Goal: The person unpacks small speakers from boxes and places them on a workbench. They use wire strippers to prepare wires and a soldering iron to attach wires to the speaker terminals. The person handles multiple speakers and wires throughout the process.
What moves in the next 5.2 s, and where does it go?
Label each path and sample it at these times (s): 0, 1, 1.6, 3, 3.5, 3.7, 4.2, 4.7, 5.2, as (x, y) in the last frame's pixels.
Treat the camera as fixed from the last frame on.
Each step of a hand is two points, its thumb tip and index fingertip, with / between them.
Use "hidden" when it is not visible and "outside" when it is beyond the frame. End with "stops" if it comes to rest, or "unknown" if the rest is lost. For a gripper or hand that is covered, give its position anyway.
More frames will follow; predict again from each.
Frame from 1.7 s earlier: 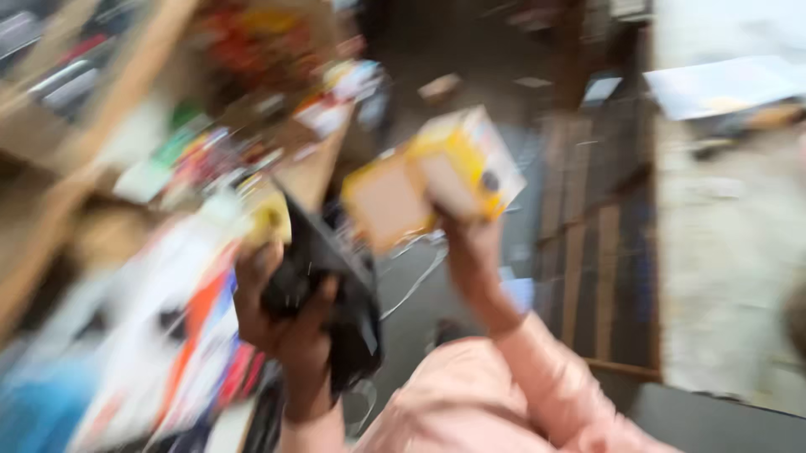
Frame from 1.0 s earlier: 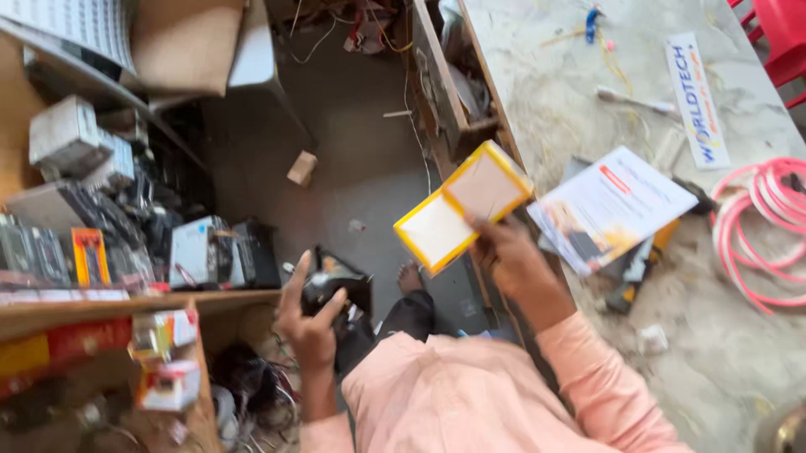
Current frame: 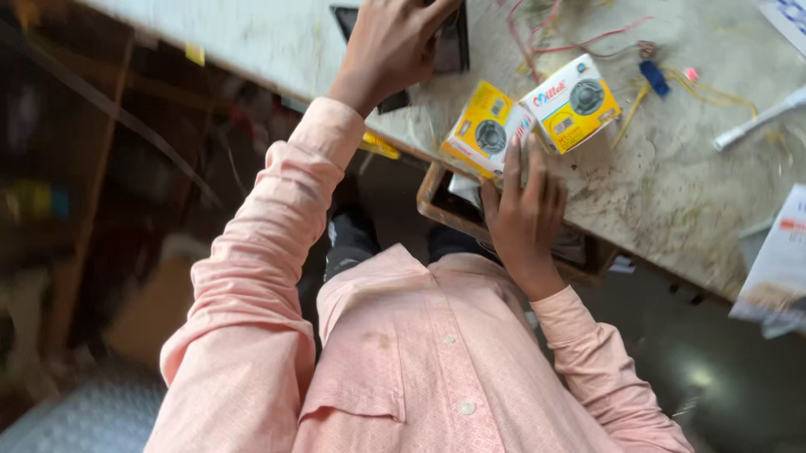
yellow and white speaker box: (487, 130) (442, 184) (512, 276) (476, 141) (496, 158) outside hidden hidden hidden
round black speaker: hidden hidden hidden hidden (534, 192) (574, 194) (564, 159) (493, 151) (499, 154)
clear plastic bag: hidden hidden hidden hidden (535, 192) (576, 180) (551, 144) (490, 137) (471, 130)
right hand: (489, 182)/(517, 140) (441, 216)/(502, 164) (526, 300)/(556, 255) (486, 192)/(469, 177) (618, 188)/(553, 140) (640, 190)/(591, 159) (578, 172)/(601, 151) (542, 155)/(506, 132) (517, 153)/(505, 144)

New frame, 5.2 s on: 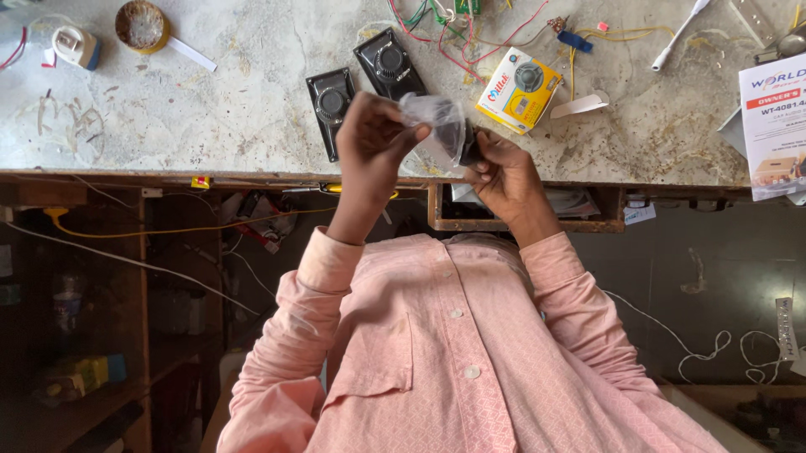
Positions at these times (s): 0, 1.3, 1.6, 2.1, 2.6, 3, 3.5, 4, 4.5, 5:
yellow and white speaker box: (519, 91) (533, 89) (471, 143) (448, 191) (448, 169) (474, 161) (489, 124) (508, 182) (352, 248) (317, 249)
clear plastic bag: (436, 128) (415, 225) (422, 198) (443, 112) (440, 94) (424, 48) (417, 88) (464, 85) (308, 159) (293, 213)
left hand: (424, 129)/(400, 120) (425, 229)/(401, 189) (411, 154)/(433, 138) (446, 218)/(449, 119) (450, 206)/(442, 108) (464, 147)/(417, 76) (419, 77)/(470, 84) (484, 136)/(485, 119) (352, 238)/(322, 161) (315, 223)/(297, 206)
right hand: (483, 136)/(470, 134) (515, 123)/(563, 56) (463, 201)/(526, 107) (455, 248)/(504, 122) (436, 218)/(504, 124) (472, 181)/(534, 162) (491, 161)/(492, 143) (512, 156)/(497, 130) (516, 182)/(512, 149) (503, 172)/(508, 141)

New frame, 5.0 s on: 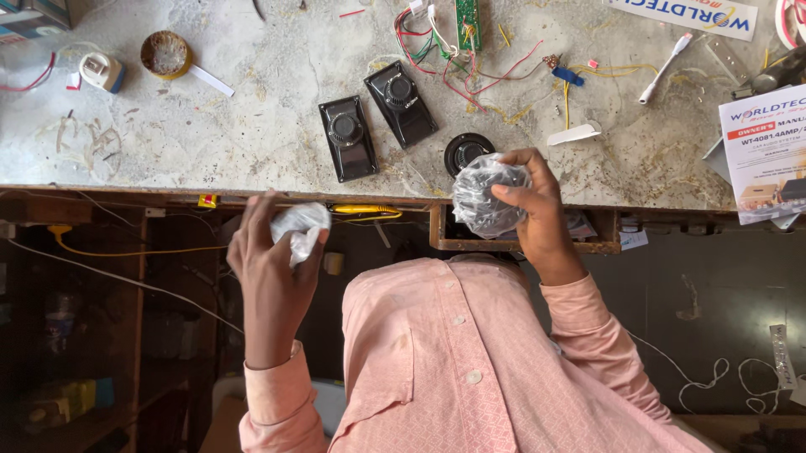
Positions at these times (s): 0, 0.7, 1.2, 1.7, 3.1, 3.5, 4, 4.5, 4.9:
rectangular black speaker: (348, 137) (348, 137) (348, 137) (348, 137) (348, 120) (348, 142) (351, 140) (322, 146) (314, 144)
rectangular black speaker: (401, 103) (401, 103) (401, 103) (401, 103) (401, 103) (401, 103) (401, 103) (393, 110) (383, 145)
round black speaker: (490, 196) (481, 196) (478, 176) (489, 164) (525, 144) stops
clear plastic bag: (300, 228) (410, 233) (446, 248) hidden hidden hidden hidden hidden hidden
clear plastic bag: (487, 198) (479, 197) (476, 173) (489, 163) (627, 221) stops
left hand: (321, 237)/(304, 221) (405, 246)/(414, 193) (463, 202)/(440, 167) (446, 180)/(428, 148) (390, 141)/(371, 117) (354, 156)/(330, 104) (368, 160)/(311, 107) (325, 140)/(314, 99) (318, 131)/(304, 93)
right hand: (501, 191)/(505, 162) (493, 195)/(496, 157) (494, 191)/(503, 160) (533, 164)/(541, 161) (705, 208)/(714, 209) (516, 203)/(521, 188) (457, 140)/(465, 129) (390, 117)/(399, 82) (401, 156)/(392, 125)

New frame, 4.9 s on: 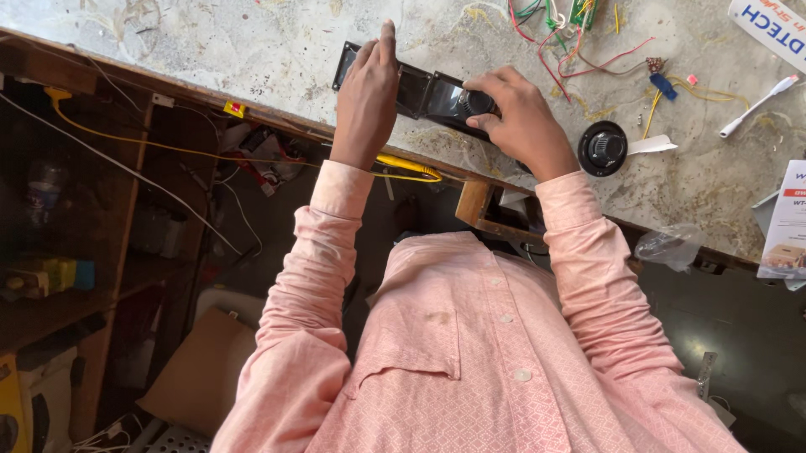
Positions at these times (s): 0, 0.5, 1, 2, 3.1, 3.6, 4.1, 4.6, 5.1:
wooden drawer with packets: (506, 216) (506, 216) (549, 239) (561, 261) (583, 305) stops
left hand: (385, 66)/(385, 17) (441, 160)/(427, 137) (510, 242)/(511, 249) (495, 269)/(490, 249) (494, 232)/(495, 218) (477, 209)/(471, 192) (487, 224)/(474, 198) (543, 203)/(576, 203) (557, 227)/(557, 217)
right hand: (469, 122)/(471, 84) (535, 140)/(548, 129) (526, 254)/(526, 262) (549, 290)/(564, 279) (491, 222)/(499, 202) (478, 209)/(482, 195) (515, 225)/(513, 218) (566, 231)/(563, 220) (581, 232)/(575, 230)

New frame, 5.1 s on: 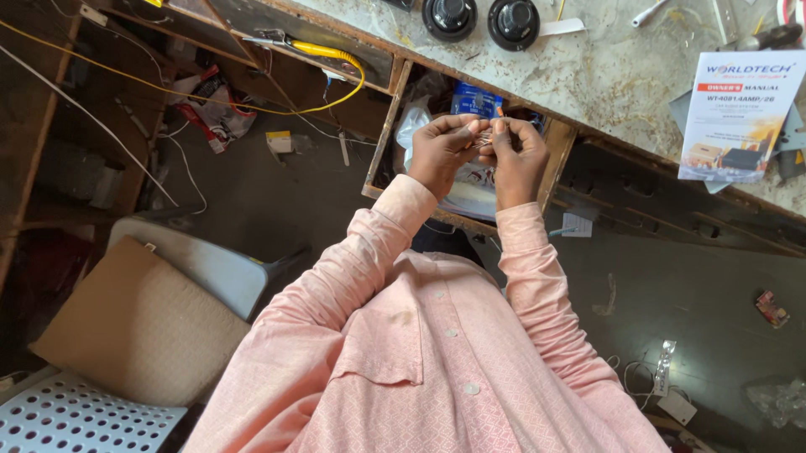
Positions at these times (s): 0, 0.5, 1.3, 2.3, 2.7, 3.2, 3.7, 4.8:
small orange capacitors: (485, 133) (490, 133) (504, 122) (505, 154) hidden hidden hidden hidden
left hand: (475, 120)/(478, 114) (467, 123)/(482, 115) (472, 59)/(478, 46) (448, 44)/(421, 52) (422, 165)/(410, 150) (396, 167)/(385, 166) (389, 224)/(387, 221) (355, 56)/(354, 55)
right hand: (496, 117)/(491, 117) (507, 130)/(503, 126) (518, 126)/(524, 106) (507, 157)/(505, 145) (420, 153)/(417, 152) (415, 173)/(427, 151) (446, 240)/(463, 201) (480, 223)/(487, 216)

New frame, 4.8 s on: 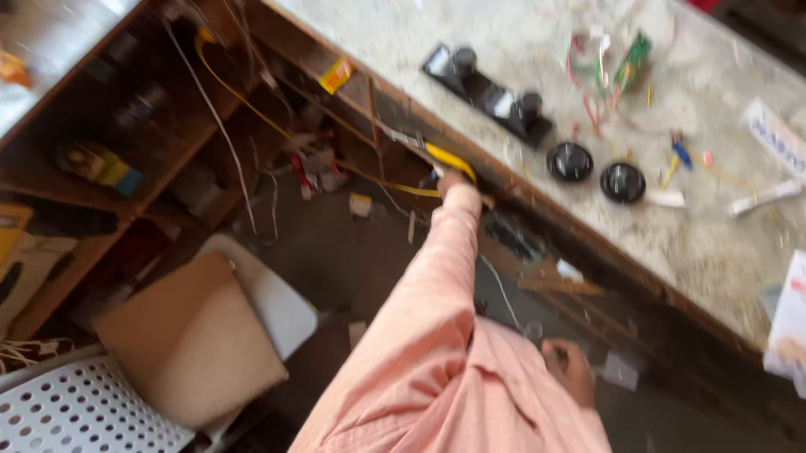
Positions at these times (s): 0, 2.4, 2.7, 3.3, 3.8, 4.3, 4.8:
wooden drawer with tools: (460, 189) (404, 160) stops
blue-handled wire stripper: hidden hidden hidden (541, 311) (644, 216) (634, 159) (659, 140)
short yellow wire: hidden hidden hidden (600, 143) (600, 143) (589, 147) (629, 142)
right hand: (541, 345)/(549, 340) (398, 283)/(402, 285) (436, 281)/(439, 282) (535, 335)/(529, 290) (645, 225)/(641, 201) (632, 162)/(631, 153) (639, 135)/(650, 134)

